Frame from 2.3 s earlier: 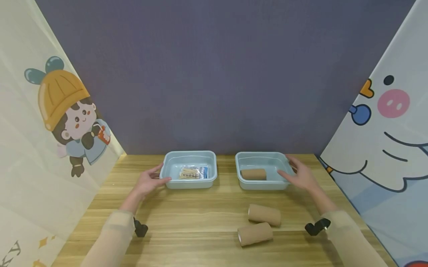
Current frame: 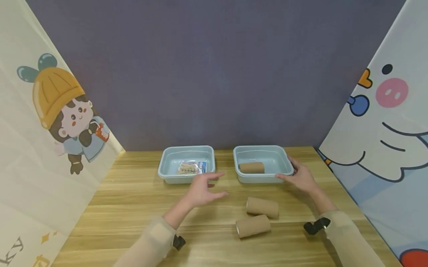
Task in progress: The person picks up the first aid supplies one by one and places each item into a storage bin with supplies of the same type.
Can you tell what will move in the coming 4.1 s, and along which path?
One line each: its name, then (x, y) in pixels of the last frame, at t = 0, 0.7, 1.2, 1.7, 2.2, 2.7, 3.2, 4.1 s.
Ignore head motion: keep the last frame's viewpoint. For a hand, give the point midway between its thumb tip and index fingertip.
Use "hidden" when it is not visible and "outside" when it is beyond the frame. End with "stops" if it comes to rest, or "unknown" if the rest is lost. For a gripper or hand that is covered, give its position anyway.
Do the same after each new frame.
tan bandage roll: (253, 226) (253, 226) (254, 226) (255, 227) (259, 216) (261, 215) (257, 199) (249, 160)
left hand: (229, 185) (256, 213) (256, 223) (255, 231) (261, 219) (264, 219) (258, 201) (250, 161)

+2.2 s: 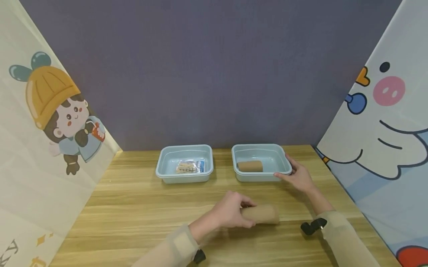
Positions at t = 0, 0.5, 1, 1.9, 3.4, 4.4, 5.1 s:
tan bandage roll: (257, 215) (260, 214) (256, 198) (248, 159) (252, 154) (246, 155) (246, 155)
left hand: (259, 218) (263, 218) (257, 200) (249, 160) (254, 155) (266, 176) (271, 196)

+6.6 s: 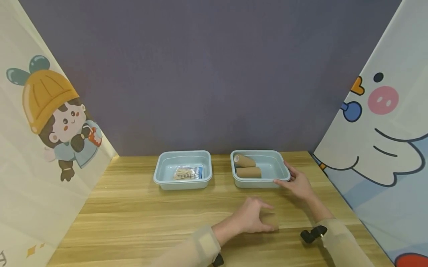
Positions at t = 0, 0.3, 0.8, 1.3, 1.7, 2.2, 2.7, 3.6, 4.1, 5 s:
tan bandage roll: (263, 221) (263, 221) (263, 221) (264, 221) (264, 219) (263, 215) (263, 210) (261, 202) (260, 196) (260, 188)
left hand: (278, 221) (278, 222) (278, 226) (276, 226) (274, 223) (274, 217) (273, 213) (272, 204) (270, 197) (269, 189)

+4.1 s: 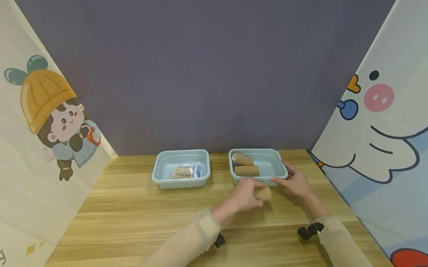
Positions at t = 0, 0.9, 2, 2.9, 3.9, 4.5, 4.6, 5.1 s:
tan bandage roll: (257, 194) (258, 186) (256, 167) (259, 165) (263, 163) stops
left hand: (267, 195) (267, 187) (265, 169) (267, 165) (272, 165) (272, 164) stops

